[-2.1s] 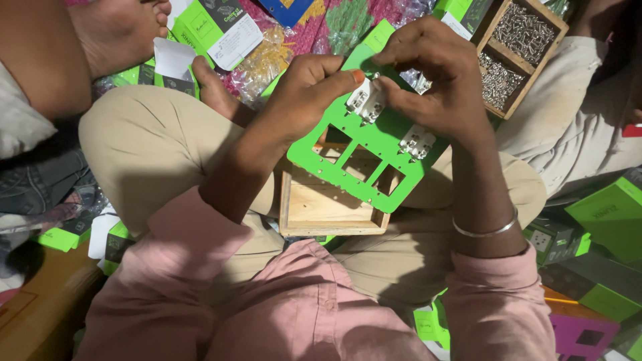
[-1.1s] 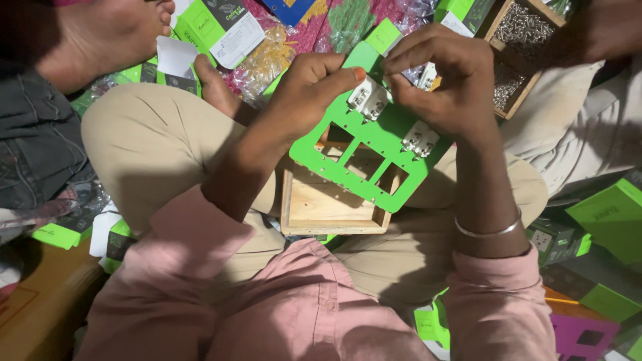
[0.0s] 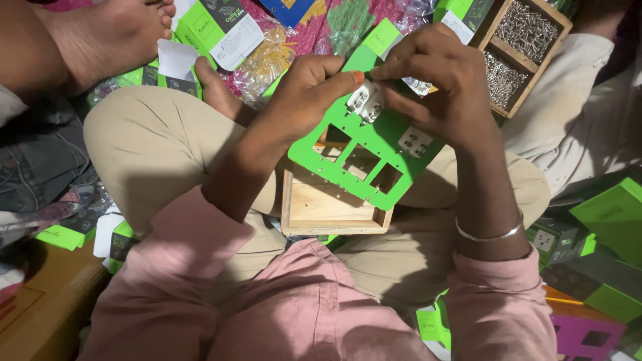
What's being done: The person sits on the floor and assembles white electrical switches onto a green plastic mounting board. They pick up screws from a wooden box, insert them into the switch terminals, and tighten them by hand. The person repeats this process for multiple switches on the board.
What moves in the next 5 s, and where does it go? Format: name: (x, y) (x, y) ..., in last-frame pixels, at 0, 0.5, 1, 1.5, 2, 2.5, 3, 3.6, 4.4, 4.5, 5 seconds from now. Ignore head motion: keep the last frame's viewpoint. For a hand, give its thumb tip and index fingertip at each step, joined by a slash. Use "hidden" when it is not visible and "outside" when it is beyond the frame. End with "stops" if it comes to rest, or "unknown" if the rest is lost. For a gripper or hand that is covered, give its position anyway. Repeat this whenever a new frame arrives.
left hand: (359, 78)/(363, 94) (360, 78)/(366, 92) (359, 69)/(370, 78) (361, 77)/(363, 91) (362, 77)/(364, 92) (363, 79)/(370, 89) (361, 77)/(365, 92) stops
right hand: (382, 91)/(381, 76) (380, 85)/(384, 75) (375, 86)/(372, 72) (373, 91)/(376, 79) (371, 94)/(377, 79) (373, 93)/(375, 79) (384, 90)/(385, 78) (369, 108)/(375, 90) (375, 95)/(371, 81) (374, 94)/(372, 81) (373, 94)/(377, 80)

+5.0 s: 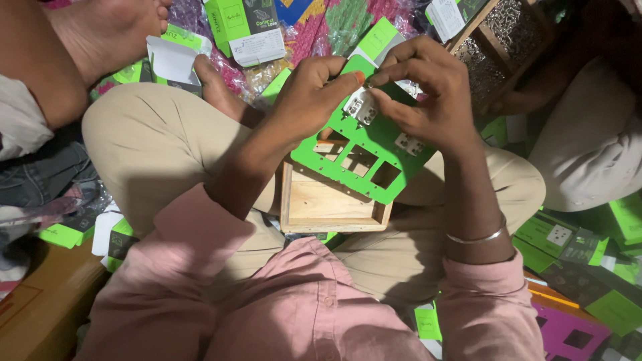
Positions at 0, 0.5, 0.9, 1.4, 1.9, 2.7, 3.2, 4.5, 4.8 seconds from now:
green mounting board with white switches: (368, 133) (368, 133) (369, 133) (369, 133) (370, 133) (370, 133) (368, 135) (382, 114) (381, 115)
left hand: (362, 74)/(365, 90) (362, 75)/(367, 89) (362, 74)/(366, 91) (363, 76)/(368, 89) (362, 74)/(366, 90) (362, 73)/(364, 92) (363, 76)/(366, 92) (357, 64)/(355, 90) (357, 65)/(349, 95)
right hand: (373, 92)/(377, 78) (374, 91)/(375, 81) (374, 91)/(379, 80) (373, 91)/(377, 79) (372, 100)/(382, 84) (370, 103)/(382, 82) (382, 93)/(384, 88) (406, 71)/(404, 64) (407, 71)/(405, 65)

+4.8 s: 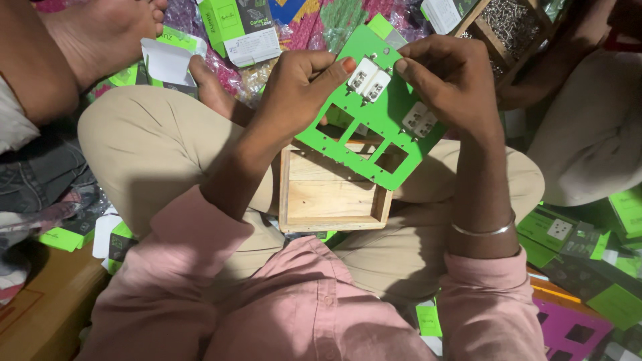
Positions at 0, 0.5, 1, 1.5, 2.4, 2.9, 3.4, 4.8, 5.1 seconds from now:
green mounting board with white switches: (378, 111) (378, 109) (374, 106) (375, 104) (362, 77) (361, 70) (361, 72) (363, 7) (382, 3)
left hand: (352, 62)/(345, 92) (349, 66)/(352, 77) (342, 62)/(349, 73) (343, 68)/(353, 67) (315, 42)/(325, 38) (311, 34)/(322, 31) (314, 34)/(325, 34) (315, 28)/(314, 4) (334, 54)/(327, 28)
right hand: (403, 66)/(401, 61) (401, 63)/(399, 53) (395, 62)/(392, 55) (405, 58)/(402, 49) (453, 53)/(451, 52) (447, 47)/(451, 42) (444, 46)/(455, 45) (468, 15)/(478, 2) (402, 48)/(403, 30)

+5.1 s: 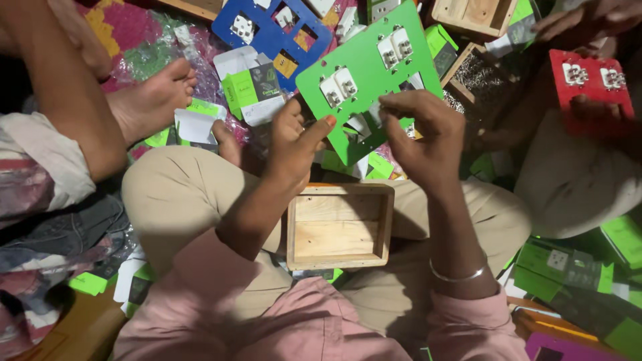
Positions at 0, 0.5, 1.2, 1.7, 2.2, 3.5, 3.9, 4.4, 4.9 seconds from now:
green mounting board with white switches: (369, 80) (378, 88) (375, 89) (378, 91) (379, 90) (380, 91) (380, 91) (379, 91) (361, 70)
left hand: (333, 119)/(326, 100) (339, 124)/(332, 104) (337, 124)/(330, 108) (338, 124)/(332, 110) (337, 124)/(331, 112) (337, 124)/(330, 114) (336, 124)/(331, 110) (336, 123)/(331, 111) (316, 113)/(320, 96)
right hand: (386, 115)/(385, 102) (352, 122)/(355, 112) (347, 122)/(353, 113) (352, 123)/(355, 112) (352, 122)/(358, 114) (349, 129)/(361, 118) (348, 132)/(356, 115) (345, 133)/(354, 126) (482, 88)/(436, 95)

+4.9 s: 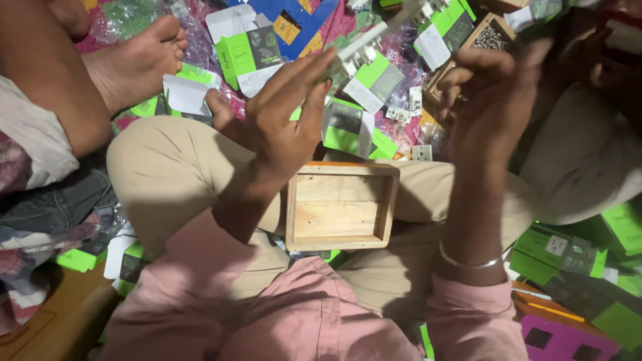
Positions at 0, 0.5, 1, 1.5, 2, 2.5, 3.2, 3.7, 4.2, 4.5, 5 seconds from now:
green mounting board with white switches: (376, 35) (388, 39) (383, 28) (364, 35) (344, 97) (353, 36) (288, 36) outside outside (294, 20) (351, 52)
white socket module: (422, 153) (422, 153) (422, 153) (422, 153) (422, 153) (422, 153) (422, 153) (430, 127) (438, 99) (439, 99) (432, 104)
left hand: (323, 83)/(329, 64) (284, 52)/outside (320, 80)/(286, 6) (295, 75)/(274, 11) (280, 55)/(304, 46) (240, 38)/(305, 20) (199, 43)/(207, 8) (144, 30)/outside (118, 15)/outside (238, 41)/(242, 14) (305, 74)/(306, 44)
right hand: (511, 61)/(456, 67) (481, 71)/(461, 73) (466, 67)/(449, 63) (425, 93)/(428, 63) (430, 84)/(404, 59) (425, 72)/(431, 48) (424, 128)/(432, 125) (411, 137)/(416, 132) (450, 108)/(454, 89) (448, 118)/(455, 88) (442, 133)/(455, 95)

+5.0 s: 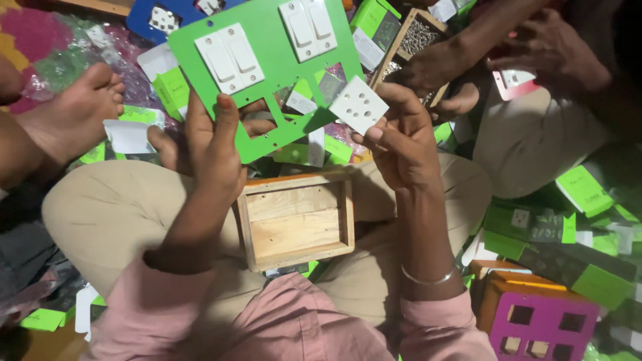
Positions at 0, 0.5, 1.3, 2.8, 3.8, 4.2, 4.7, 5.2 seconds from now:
green mounting board with white switches: (269, 70) (305, 95) (341, 123) (238, 58) (306, 104) (320, 111) stops
white socket module: (358, 105) (335, 145) (304, 158) (228, 112) (285, 144) (298, 150) stops
left hand: (224, 99)/(226, 70) (250, 113)/(262, 83) (310, 158)/(303, 107) (233, 105)/(196, 62) (289, 142)/(271, 103) (301, 149)/(291, 118) (307, 156)/(297, 127) (307, 158)/(295, 128)
right hand: (374, 131)/(379, 93) (354, 143)/(359, 119) (316, 179)/(317, 150) (421, 55)/(433, 48) (359, 117)/(360, 102) (319, 145)/(312, 133) (316, 148)/(311, 138) (315, 150)/(315, 140)

